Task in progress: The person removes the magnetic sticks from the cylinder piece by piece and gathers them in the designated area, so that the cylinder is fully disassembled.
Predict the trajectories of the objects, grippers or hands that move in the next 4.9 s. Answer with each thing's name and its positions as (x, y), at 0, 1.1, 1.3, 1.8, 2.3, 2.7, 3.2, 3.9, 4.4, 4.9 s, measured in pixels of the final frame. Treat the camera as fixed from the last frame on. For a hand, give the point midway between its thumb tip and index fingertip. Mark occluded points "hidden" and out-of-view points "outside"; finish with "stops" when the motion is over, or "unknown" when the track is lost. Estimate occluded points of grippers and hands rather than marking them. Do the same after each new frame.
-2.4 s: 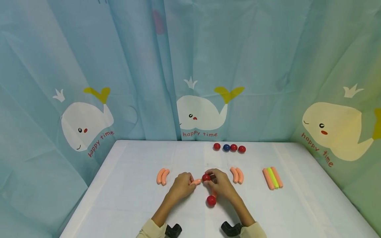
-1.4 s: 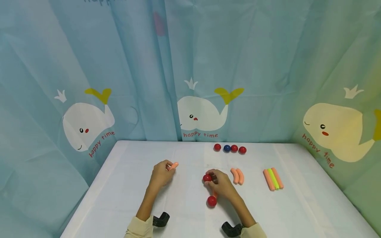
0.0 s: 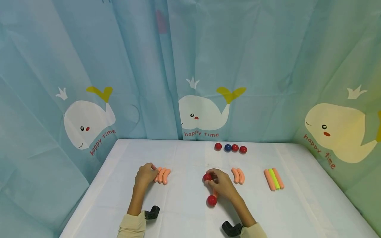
red magnetic ball: (207, 178) (207, 179) (207, 178) (202, 182) (201, 184) (201, 184) (198, 181) (201, 170) (206, 154) (209, 148)
red magnetic ball: (212, 200) (212, 200) (212, 201) (220, 199) (221, 198) (221, 198) (221, 199) (216, 199) stops
left hand: (164, 171) (201, 176) (206, 180) (210, 181) (211, 184) (211, 183) (206, 181) (209, 170) (214, 154) (217, 149)
right hand: (214, 178) (220, 184) (220, 185) (215, 184) stops

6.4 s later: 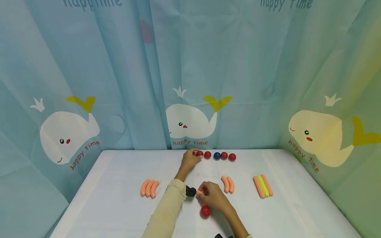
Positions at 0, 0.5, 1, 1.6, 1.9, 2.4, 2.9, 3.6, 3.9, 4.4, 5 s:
curved pink magnetic stick: (202, 195) (201, 195) (202, 194) (204, 192) (204, 192) (204, 193) (202, 185) (201, 185) (201, 188) stops
red magnetic ball: (205, 211) (204, 211) (203, 209) (200, 206) (198, 205) (195, 201) (191, 190) stops
left hand: (208, 154) (205, 154) (200, 161) (201, 170) (201, 177) (196, 185) (195, 184) (198, 188) stops
right hand: (206, 194) (206, 194) (207, 192) (210, 189) (210, 187) (210, 186) (214, 184) (210, 186) (208, 190) stops

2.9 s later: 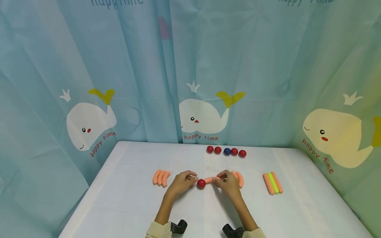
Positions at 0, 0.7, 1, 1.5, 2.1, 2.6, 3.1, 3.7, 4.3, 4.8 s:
red magnetic ball: (201, 183) (200, 182) (199, 181) (200, 181) (200, 181) (196, 178) (196, 176) (200, 160) (202, 149) (203, 149)
left hand: (205, 178) (208, 181) (207, 181) (208, 182) (209, 181) (205, 179) (206, 177) (208, 160) (209, 149) (211, 149)
right hand: (224, 179) (219, 180) (217, 183) stops

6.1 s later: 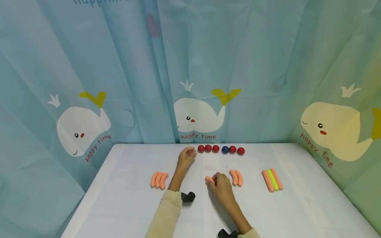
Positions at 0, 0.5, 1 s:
left hand: (203, 151) (200, 158) (205, 170)

